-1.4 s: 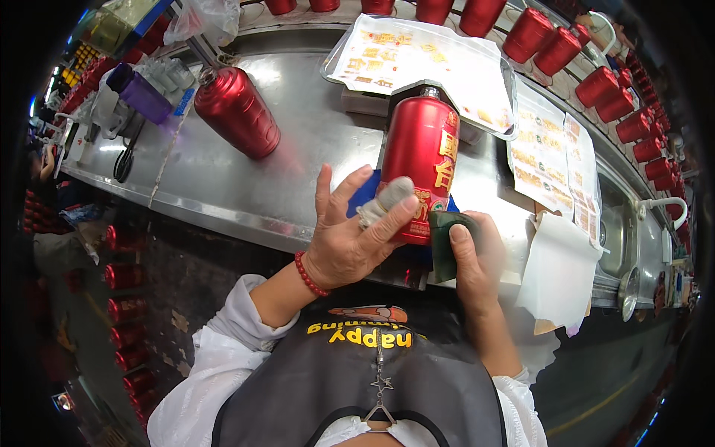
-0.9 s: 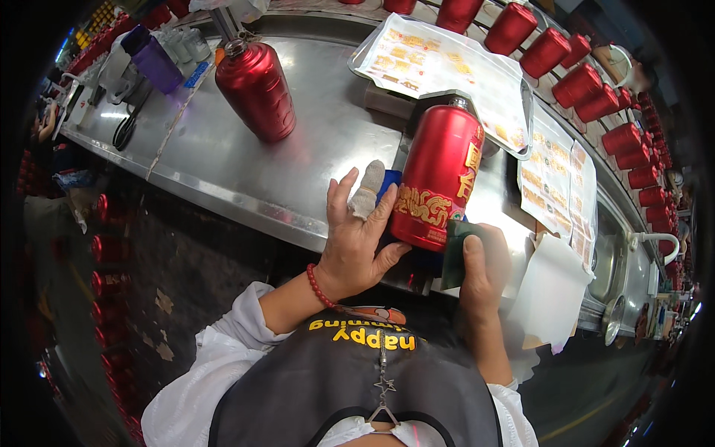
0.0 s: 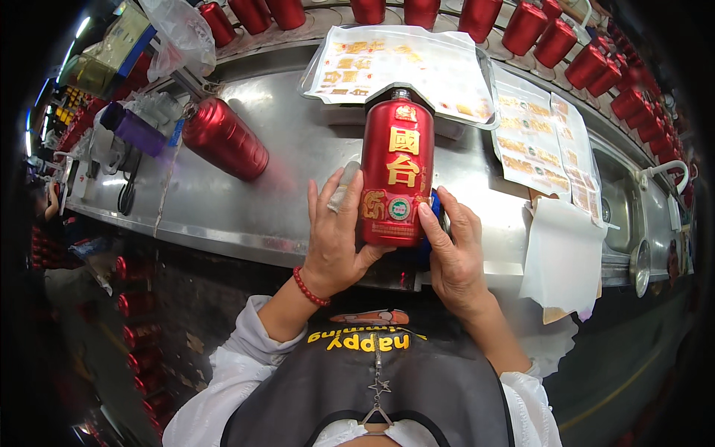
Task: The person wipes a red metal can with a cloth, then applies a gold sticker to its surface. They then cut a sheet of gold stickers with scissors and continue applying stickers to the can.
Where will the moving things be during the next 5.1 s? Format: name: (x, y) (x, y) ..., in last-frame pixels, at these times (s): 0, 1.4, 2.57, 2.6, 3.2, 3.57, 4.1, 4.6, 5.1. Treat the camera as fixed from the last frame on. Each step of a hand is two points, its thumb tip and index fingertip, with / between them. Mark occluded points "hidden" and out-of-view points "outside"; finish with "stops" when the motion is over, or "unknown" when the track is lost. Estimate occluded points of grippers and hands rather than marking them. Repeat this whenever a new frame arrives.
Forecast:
dark green scraper: (437, 212) (423, 210) (413, 233) (429, 216) (410, 214) (437, 205) (442, 216) (404, 205) (447, 214)
grey cloth finger wrap: (343, 187) (345, 189) (335, 194) (337, 191) (345, 186) (344, 180) (345, 174) (351, 175) (372, 213)
left hand: (396, 249)/(356, 175) (398, 243)/(364, 170) (386, 238)/(355, 174) (386, 238)/(355, 173) (393, 240)/(364, 169) (391, 241)/(358, 166) (396, 239)/(362, 162) (396, 236)/(370, 159) (387, 258)/(398, 218)
right hand: (438, 240)/(418, 206) (432, 195)/(435, 175) (423, 229)/(427, 204) (424, 223)/(425, 198) (405, 219)/(413, 197) (433, 222)/(439, 199) (449, 198)/(449, 195) (404, 192)/(408, 154) (456, 196)/(450, 182)

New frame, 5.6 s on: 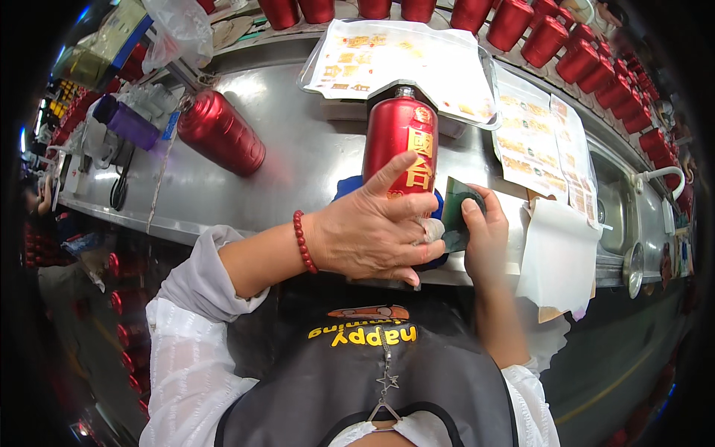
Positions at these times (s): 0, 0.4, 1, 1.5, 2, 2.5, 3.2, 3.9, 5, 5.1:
red bottle with gold lettering: (402, 145) (406, 160) (406, 172) stops
dark green scraper: (458, 212) (486, 223) hidden hidden (585, 356) (519, 262) (485, 227) stops
blank white paper sheet: (560, 256) (560, 256) (562, 254) (582, 253) (611, 315) hidden hidden hidden hidden hidden
grey cloth finger wrap: (428, 230) (398, 228) (435, 264) (413, 266) (384, 251) (342, 204) (332, 203) (499, 316) hidden hidden
left hand: (419, 280)/(429, 248) (401, 274)/(415, 244) (436, 282)/(460, 276) (419, 288)/(432, 275) (394, 274)/(403, 255) (370, 245)/(356, 199) (361, 260)/(339, 198) (490, 325)/(502, 328) (432, 190)/(427, 175) (433, 202)/(433, 185)
right hand: (468, 198)/(461, 186) (492, 218)/(490, 199) (526, 294)/(536, 286) (578, 284)/(598, 282) (607, 341)/(604, 337) (538, 251)/(543, 239) (504, 249)/(518, 237) (477, 297)/(479, 291) (475, 238)/(468, 234) (476, 235)/(468, 235)

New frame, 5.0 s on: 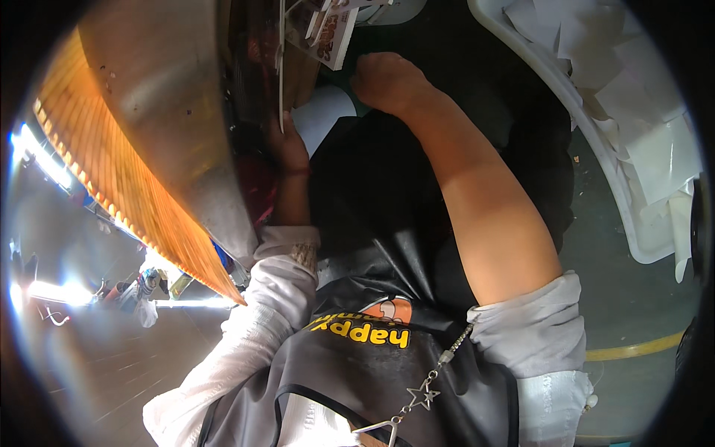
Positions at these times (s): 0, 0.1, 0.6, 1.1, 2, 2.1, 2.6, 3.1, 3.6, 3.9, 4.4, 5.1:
gold striped sticker sheets: (281, 73) (287, 80) (312, 100) (289, 85) (269, 9) (269, 11) (290, 67) (325, 126) (426, 239) (512, 280) (602, 378) (652, 345)
left hand: (290, 114)/(281, 107) (296, 123)/(284, 111) (325, 147)/(307, 125) (298, 141)/(281, 127) (265, 38)/(276, 42) (267, 40)/(267, 35) (300, 128)/(280, 113) (321, 181)/(308, 163) (334, 202)/(302, 171) (391, 209)/(414, 189) (436, 300)/(530, 302) (393, 218)/(449, 224)
right hand: (362, 81)/(364, 80) (354, 81)/(364, 83) (306, 121)/(315, 96) (302, 113)/(310, 96) (306, 102)/(316, 97) (309, 105)/(319, 102) (326, 111)/(333, 107) (288, 166)/(303, 108) (488, 307)/(489, 260) (555, 365)/(582, 320) (584, 419)/(609, 401) (598, 394)/(616, 381)

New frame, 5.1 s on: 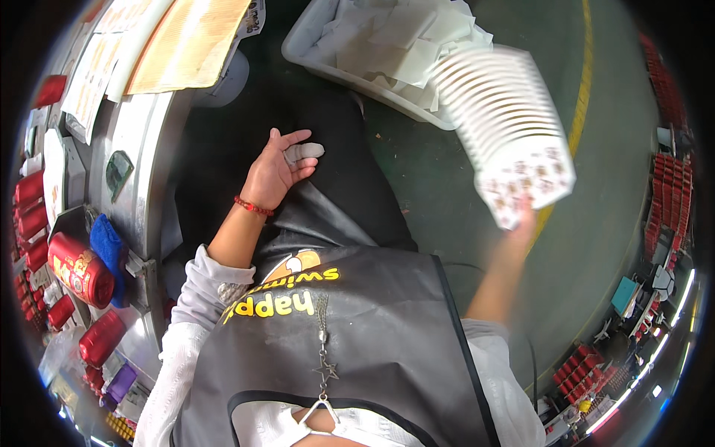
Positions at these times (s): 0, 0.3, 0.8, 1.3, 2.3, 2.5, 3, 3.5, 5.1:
gold striped sticker sheets: (508, 132) (652, 239) (589, 130) (448, 159) (476, 140) (473, 149) (496, 114) (471, 103) (119, 29)
grey cloth finger wrap: (303, 153) (301, 152) (300, 155) (295, 161) (302, 115) (312, 117) (341, 125) (375, 136) hidden
left hand: (274, 127)/(310, 134) (270, 130)/(305, 134) (271, 132)/(305, 137) (263, 143)/(297, 145) (303, 110)/(308, 96) (360, 85)/(381, 86) (371, 121)/(387, 102) (342, 131)/(367, 104) (155, 184)/(153, 158)
right hand: (522, 192)/(524, 181) (618, 187)/(614, 175) (581, 203)/(581, 191) (462, 194)/(465, 190) (518, 198)/(515, 186) (543, 195)/(538, 177) (527, 212)/(501, 157) (477, 144)/(478, 136) (215, 14)/(203, 9)

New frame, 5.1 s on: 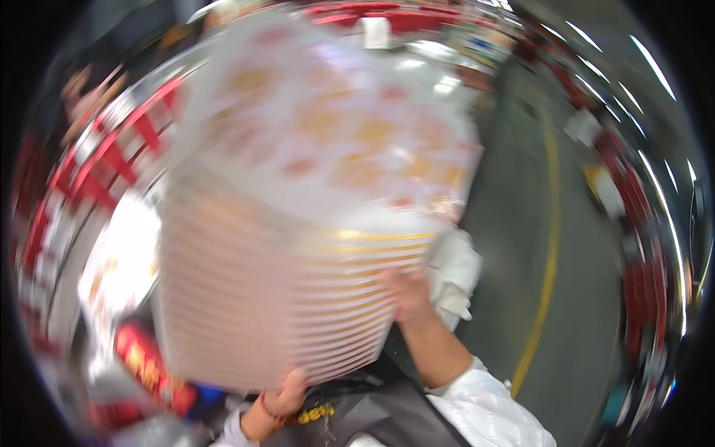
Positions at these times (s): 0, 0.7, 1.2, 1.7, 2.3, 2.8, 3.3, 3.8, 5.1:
gold striped sticker sheets: (302, 207) outside outside outside outside outside outside outside outside
left hand: (306, 372)/(306, 351) outside outside outside outside outside outside outside outside
right hand: (402, 276)/(390, 262) (171, 383)/(165, 365) outside outside outside outside outside outside unknown

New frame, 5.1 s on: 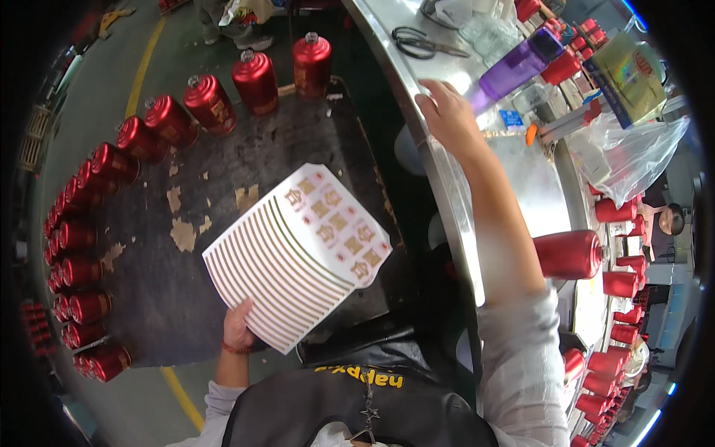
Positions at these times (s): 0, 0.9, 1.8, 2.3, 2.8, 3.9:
gold striped sticker sheets: (296, 255) (299, 253) (289, 217) (322, 233) (340, 247) (337, 262)
black scissors: (426, 45) (451, 76) (503, 337) (420, 371) (427, 360) (417, 360)
left hand: (247, 301)/(253, 287) (250, 296)/(251, 280) (210, 281)/(221, 257) (228, 284)/(239, 257) (246, 296)/(258, 269) (249, 308)/(261, 285)
right hand: (418, 95)/(420, 80) (458, 98)/(459, 98) (451, 360)/(462, 341) (421, 395)/(407, 361) (433, 380)/(406, 350) (422, 376)/(403, 355)

